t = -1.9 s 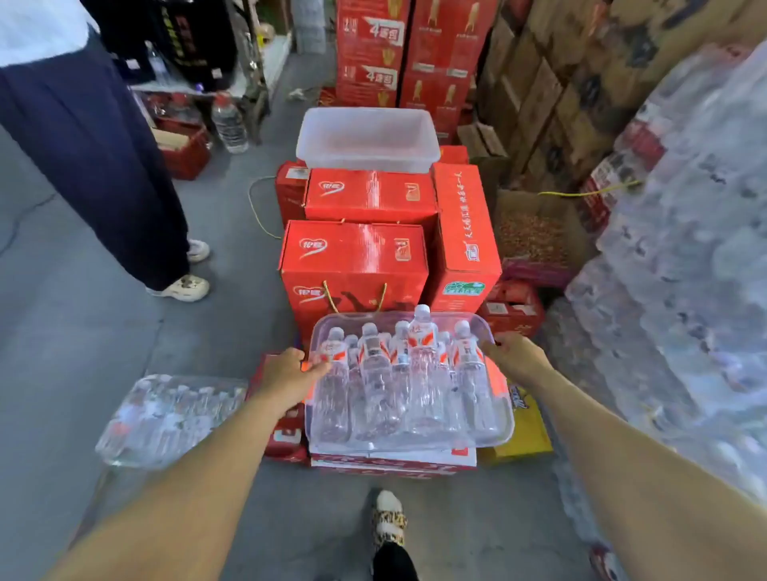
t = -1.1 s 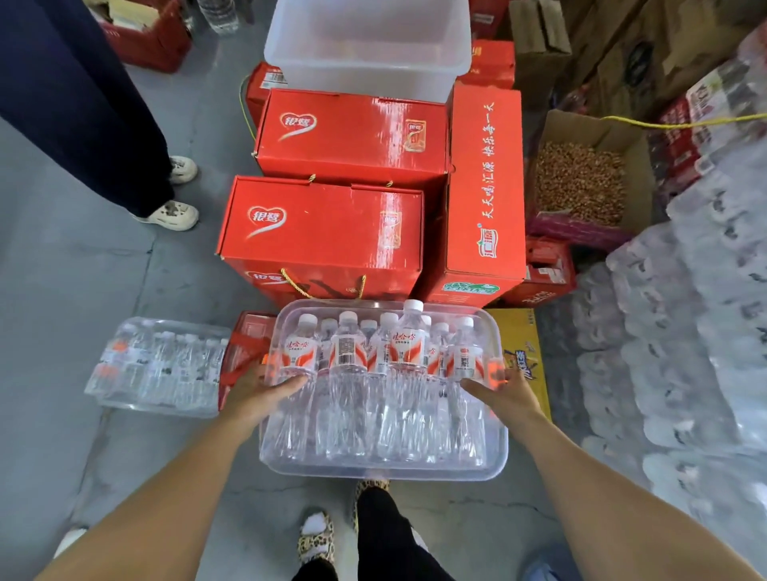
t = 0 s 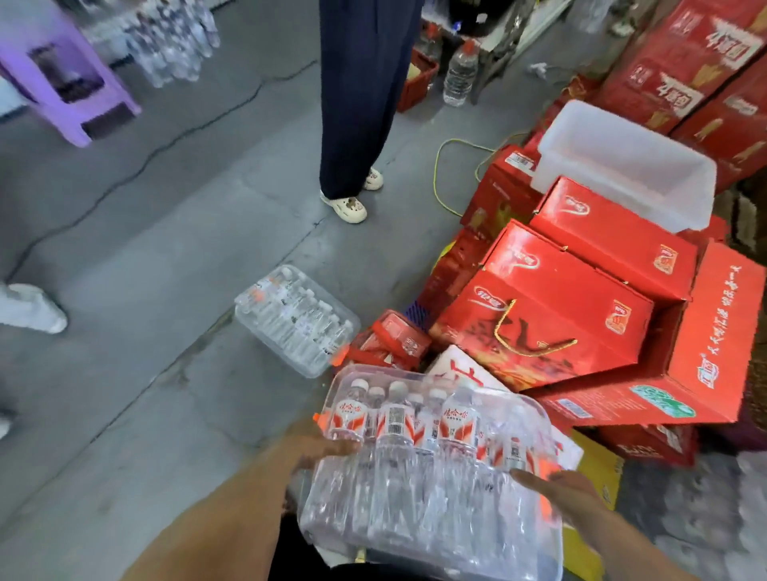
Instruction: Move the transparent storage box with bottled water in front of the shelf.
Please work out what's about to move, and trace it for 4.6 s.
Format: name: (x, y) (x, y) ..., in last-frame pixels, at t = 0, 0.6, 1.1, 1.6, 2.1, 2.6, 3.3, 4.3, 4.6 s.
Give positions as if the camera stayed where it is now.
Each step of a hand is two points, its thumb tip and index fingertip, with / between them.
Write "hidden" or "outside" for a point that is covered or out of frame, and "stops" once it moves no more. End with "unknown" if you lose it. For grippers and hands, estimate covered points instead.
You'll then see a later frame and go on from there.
clear storage box of red-label bottles: (434, 477) (146, 388) outside outside outside outside outside outside outside
water bottle with red and white label: (515, 491) (241, 359) (90, 217) outside outside outside outside outside outside
water bottle with red and white label: (455, 461) (189, 365) (44, 243) outside outside outside outside outside outside
water bottle with red and white label: (394, 455) (124, 394) outside outside outside outside outside outside outside
left hand: (361, 451)/(338, 441) (77, 398)/(49, 401) outside outside outside outside outside outside outside
right hand: (504, 474)/(549, 488) (249, 344)/(283, 345) (100, 221)/(150, 220) (10, 119)/(57, 128) outside outside outside outside outside

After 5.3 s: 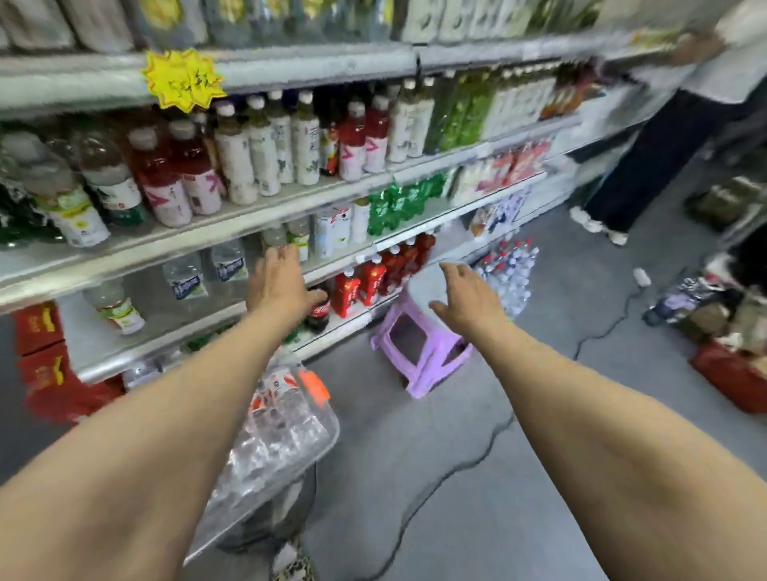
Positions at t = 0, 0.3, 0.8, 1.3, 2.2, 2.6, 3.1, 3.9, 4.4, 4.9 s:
left hand: (326, 297)/(294, 256) (703, 259)/(660, 192) outside unknown
right hand: (433, 302)/(445, 267) outside unknown

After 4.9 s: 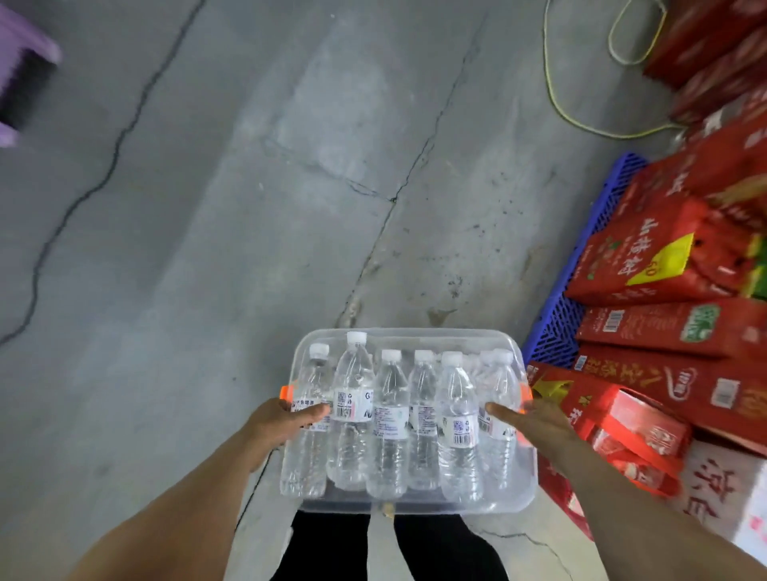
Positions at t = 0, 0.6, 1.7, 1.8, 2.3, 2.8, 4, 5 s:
clear storage box of white-label bottles: (407, 420) (243, 238) outside outside outside outside outside outside
left hand: (329, 406)/(304, 420) outside/(25, 272) outside outside outside outside unknown
right hand: (480, 405)/(506, 409) (312, 159)/(364, 157) outside outside outside outside unknown

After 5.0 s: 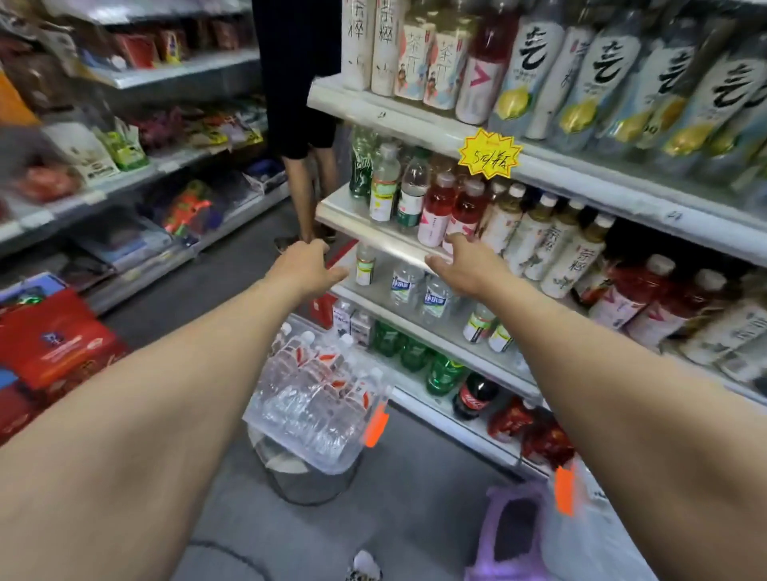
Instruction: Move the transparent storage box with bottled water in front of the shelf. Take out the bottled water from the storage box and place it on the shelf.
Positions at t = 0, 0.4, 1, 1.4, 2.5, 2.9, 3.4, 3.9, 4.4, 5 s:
water bottle with red and white label: (350, 416) (350, 416) (350, 416) (346, 405) (385, 331) (426, 179) outside outside outside outside
water bottle with red and white label: (316, 381) (316, 381) (316, 381) (314, 371) (321, 295) (337, 151) outside outside outside outside
left hand: (346, 271)/(322, 261) (318, 341)/(298, 329) (314, 369)/(307, 360) (316, 367)/(307, 361) (335, 288)/(337, 308) (350, 151)/(366, 168) outside outside outside outside
right hand: (425, 258)/(447, 244) (382, 327)/(402, 324) (340, 395)/(351, 415) (335, 403)/(346, 416) (368, 328)/(382, 346) (402, 179)/(429, 194) outside outside outside outside

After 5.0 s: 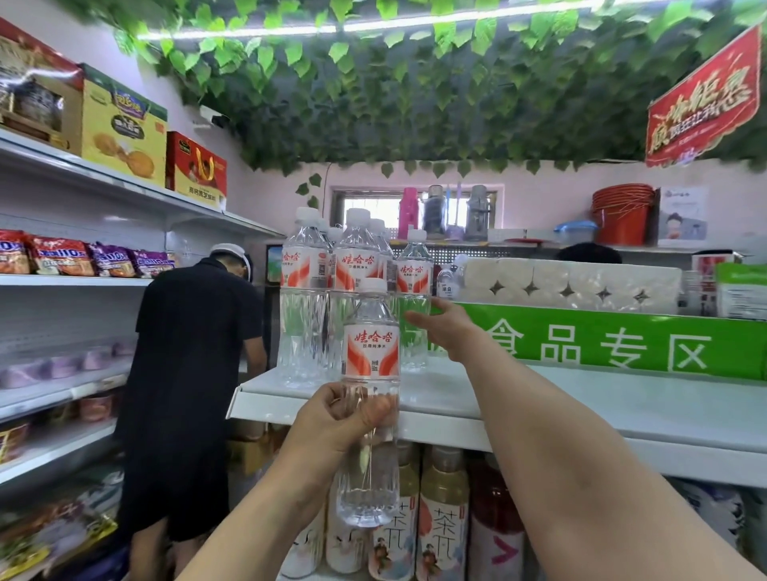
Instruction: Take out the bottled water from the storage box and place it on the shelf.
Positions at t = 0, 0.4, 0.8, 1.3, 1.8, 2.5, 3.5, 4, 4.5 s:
water bottle with red and white label: (369, 403) (371, 403) (407, 399) (452, 282) (426, 306) (411, 304) (400, 302) stops
left hand: (393, 411)/(372, 393) (401, 408)/(375, 389) (443, 403)/(415, 385) (393, 337)/(321, 304) (374, 361)/(331, 340) (374, 364)/(329, 339) (311, 522)/(283, 493) outside unknown
right hand: (398, 313)/(420, 299) (410, 308)/(431, 310) (410, 342)/(405, 339) (446, 256)/(450, 258) (416, 288)/(425, 281) (398, 278)/(412, 280) (419, 562)/(460, 475) outside unknown

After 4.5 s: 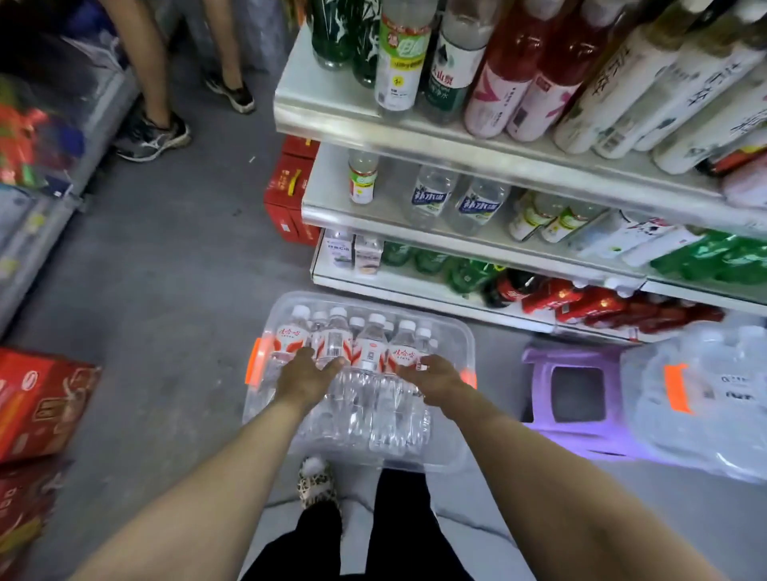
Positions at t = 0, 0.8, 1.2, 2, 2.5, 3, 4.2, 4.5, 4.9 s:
water bottle with red and white label: (397, 383) (396, 387) (441, 299) hidden hidden hidden hidden hidden hidden
water bottle with red and white label: (332, 369) (340, 374) (380, 271) hidden hidden hidden hidden hidden hidden
left hand: (342, 357)/(313, 353) (357, 376)/(339, 360) (388, 283)/(396, 264) unknown
right hand: (394, 366)/(405, 375) (381, 381)/(399, 374) (428, 289)/(445, 286) unknown

